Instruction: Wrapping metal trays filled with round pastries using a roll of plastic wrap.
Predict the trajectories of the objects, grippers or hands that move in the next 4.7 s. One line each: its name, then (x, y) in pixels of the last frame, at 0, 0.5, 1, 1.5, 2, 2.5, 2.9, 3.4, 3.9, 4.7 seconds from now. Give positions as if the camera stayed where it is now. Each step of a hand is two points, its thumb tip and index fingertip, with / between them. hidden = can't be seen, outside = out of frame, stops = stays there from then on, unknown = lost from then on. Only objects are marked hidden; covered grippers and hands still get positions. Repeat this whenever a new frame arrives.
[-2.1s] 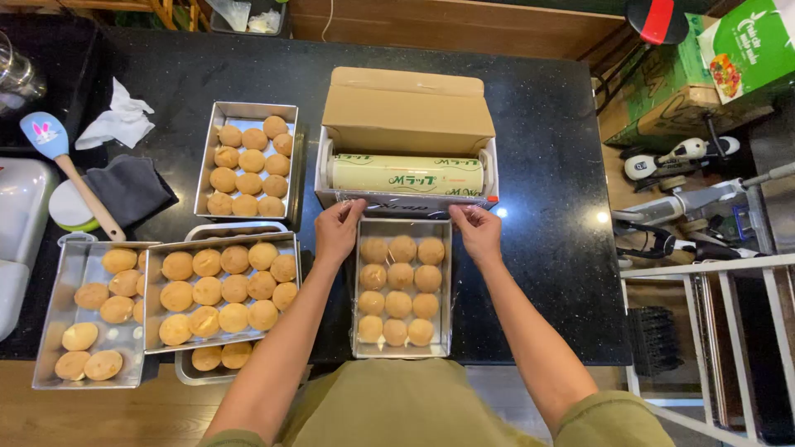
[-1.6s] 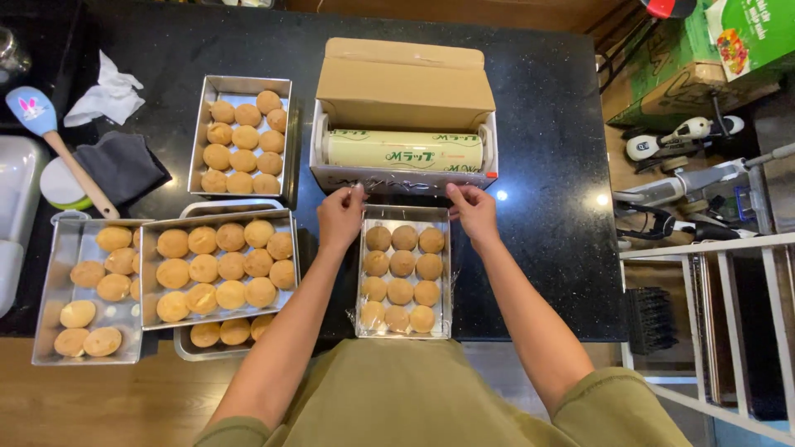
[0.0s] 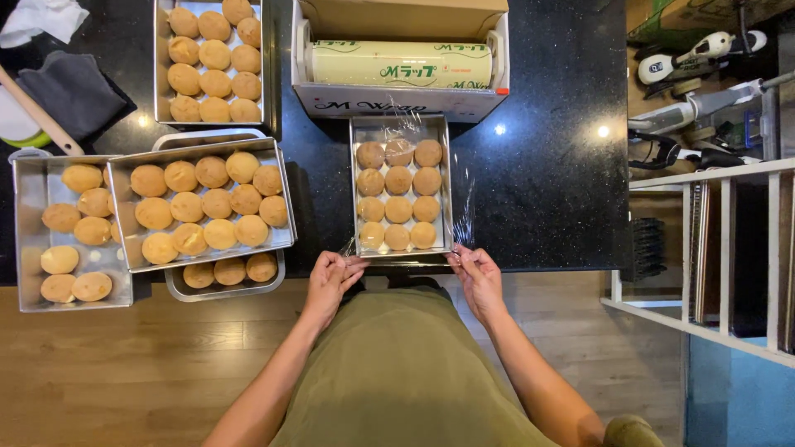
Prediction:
clear plastic wrap sheet: (404, 186) (400, 188) (402, 183) (406, 166) (402, 170) (401, 179) (403, 177) (403, 181) (402, 179) (400, 173)
left hand: (340, 258)/(345, 262) (347, 240)/(347, 245) (340, 210)/(348, 216) (415, 154)/(395, 118) (344, 129)/(340, 133) (351, 117)/(353, 134) (382, 130)/(375, 131) (395, 137)/(383, 141) (375, 127)/(370, 129) (350, 115)/(345, 117)
right hand: (466, 256)/(467, 262) (454, 245)/(453, 250) (463, 202)/(455, 206) (467, 120)/(455, 115) (451, 113)/(445, 112) (459, 116)/(448, 116) (463, 116)/(449, 118) (458, 119)/(443, 122) (457, 119)/(445, 124) (458, 114)/(446, 117)

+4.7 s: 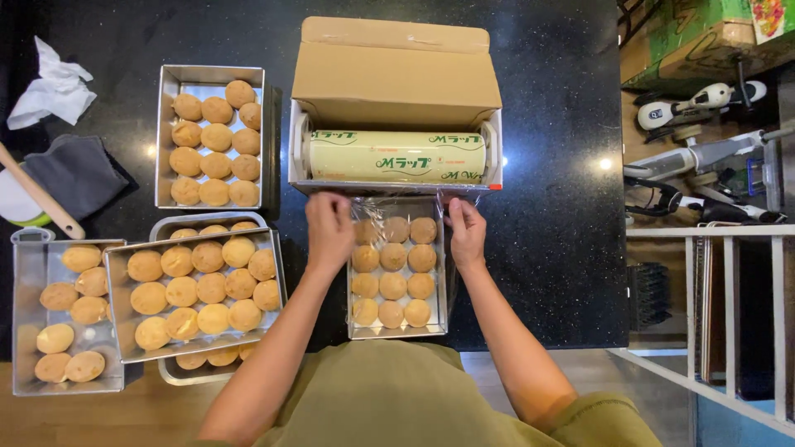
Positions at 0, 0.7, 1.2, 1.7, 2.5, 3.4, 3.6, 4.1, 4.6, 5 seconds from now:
metal tray with twelve pastries: (396, 268) (396, 268) (404, 281) (397, 296) (398, 300) (401, 295) (405, 288) (403, 292) (401, 291) (405, 298)
clear plastic wrap sheet: (397, 260) (400, 260) (403, 273) (397, 293) (398, 299) (401, 295) (405, 289) (403, 295) (401, 294) (405, 301)
left hand: (349, 203)/(344, 203) (334, 189)/(330, 192) (325, 194)/(324, 197) (323, 229)/(321, 229) (350, 273)/(354, 266) (339, 305)/(342, 300) (355, 347)/(358, 342) (347, 351)/(350, 353) (346, 354)/(349, 346) (347, 362)/(344, 362)
right hand: (456, 203)/(444, 202) (469, 197)/(458, 196) (473, 207)/(465, 209) (450, 230)/(446, 228) (448, 259)/(444, 264) (456, 288)/(450, 285) (465, 330)/(456, 336) (465, 351)/(455, 353) (459, 346)/(456, 349) (459, 345)/(459, 352)

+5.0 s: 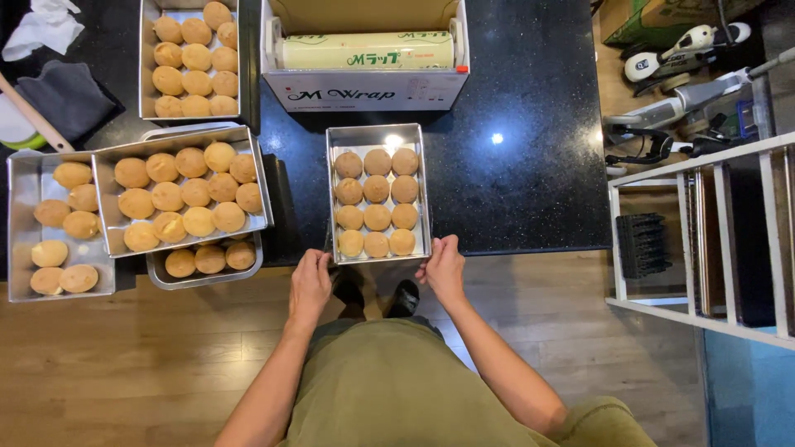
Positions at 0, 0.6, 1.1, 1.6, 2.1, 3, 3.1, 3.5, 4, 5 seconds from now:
left hand: (324, 255)/(322, 258) (317, 255)/(327, 260) (315, 244)/(322, 249) (312, 243)/(316, 248) (330, 235)/(332, 241) (332, 217)/(332, 222) (330, 211)/(335, 216) (331, 191)/(338, 201) (329, 185)/(341, 194) (334, 196)/(330, 172)
right hand: (434, 238)/(435, 248) (446, 243)/(437, 250) (433, 241)/(430, 249) (435, 248)/(432, 256) (429, 235)/(430, 246) (427, 217)/(424, 221) (429, 215)/(421, 214) (433, 185)/(420, 190) (426, 182)/(429, 199) (417, 186)/(422, 183)

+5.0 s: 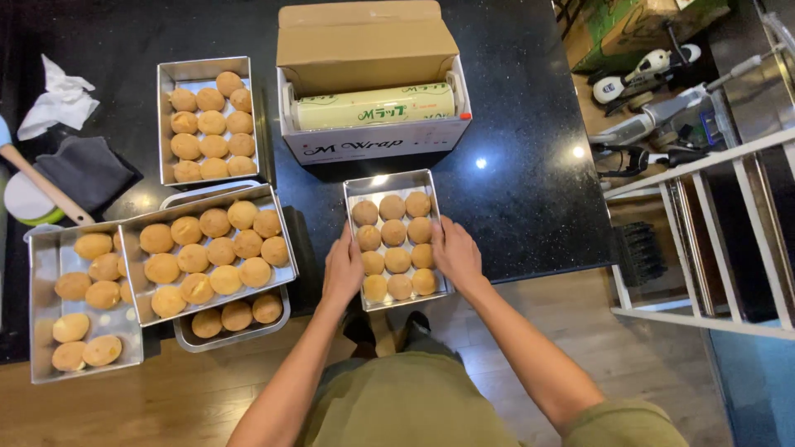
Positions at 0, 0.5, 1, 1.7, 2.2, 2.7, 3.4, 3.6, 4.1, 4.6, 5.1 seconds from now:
metal tray with twelve pastries: (396, 241) (499, 207) (522, 117) (528, 113) stops
metal tray with fourteen pastries: (207, 255) (207, 255) (207, 255) (215, 245) (340, 257) (392, 234) stops
clear plastic wrap sheet: (396, 241) (499, 207) (522, 117) (528, 113) stops
clear plastic wrap sheet: hidden hidden hidden hidden hidden hidden (379, 106) (385, 84) (382, 106) (397, 241) (390, 218)
left hand: (354, 243)/(348, 219) (455, 208)/(452, 182) (480, 150)/(468, 137) (231, 279)/(246, 289) (297, 285)/(294, 290) (350, 235)/(334, 236) (313, 114)/(309, 117) (309, 66)/(312, 78) (236, 184)/(252, 184) (339, 322)/(338, 333) (339, 269)/(337, 283)
right hand: (435, 226)/(438, 221) (539, 194)/(540, 194) (565, 101)/(563, 100) (412, 85)/(417, 78) (397, 201)/(395, 200) (433, 196)/(441, 198) (447, 105)/(459, 109) (460, 61)/(462, 77) (580, 145)/(592, 177) (479, 307)/(486, 314) (456, 266)/(462, 278)

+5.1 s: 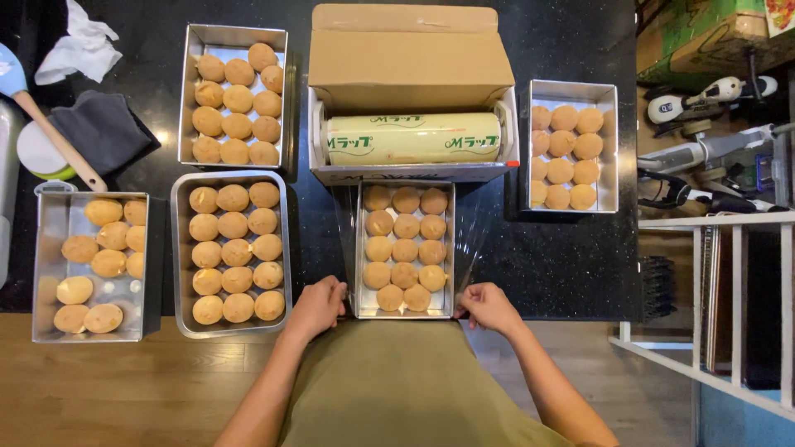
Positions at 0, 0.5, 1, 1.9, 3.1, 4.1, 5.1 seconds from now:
metal tray with fourteen pastries: (405, 250) (405, 250) (405, 250) (405, 250) (405, 250) (401, 269) (397, 272)
clear plastic wrap sheet: (405, 246) (412, 228) (415, 244) (413, 246) (408, 254) (401, 273) (397, 279)
red slide cutter: (513, 164) (513, 164) (508, 168) hidden (325, 171) stops
left hand: (344, 287)/(340, 300) (371, 153)/(366, 157) (486, 171)/(484, 169) (332, 175)/(341, 167) (347, 173)/(349, 180) (345, 236)/(350, 230) (345, 237)/(340, 245)
right hand: (462, 299)/(466, 311) (504, 187)/(495, 183) (496, 178)/(489, 180) (488, 181)/(479, 185) (472, 183)/(470, 184) (458, 231)/(450, 227) (448, 222)/(445, 234)

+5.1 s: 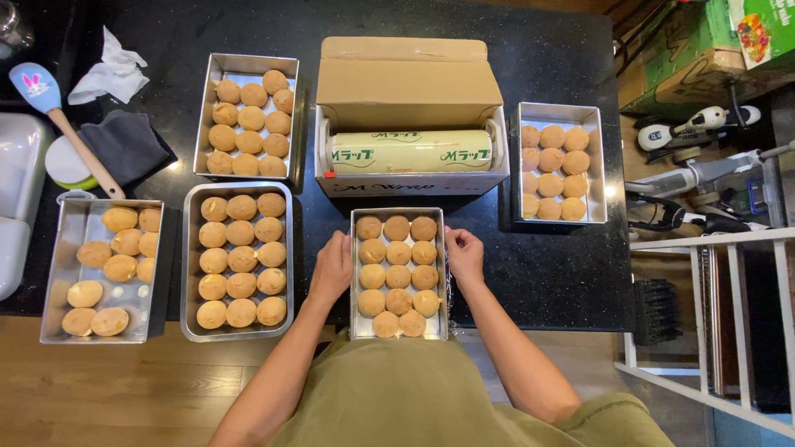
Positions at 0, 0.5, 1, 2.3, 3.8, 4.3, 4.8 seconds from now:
clear plastic wrap sheet: (397, 274) (396, 272) (402, 271) (403, 264) (404, 260) (404, 265) (407, 257)
left hand: (348, 237)/(344, 247) (347, 249)/(347, 233) (353, 310)/(354, 312) (356, 312)/(356, 318) (348, 306)/(347, 310) (347, 306)/(340, 303) (355, 288)/(359, 294)
right hand: (445, 228)/(443, 240) (444, 242)/(442, 225) (456, 296)/(454, 301) (455, 287)/(450, 294) (469, 319)/(456, 324) (454, 311)/(458, 324) (457, 285)/(449, 299)

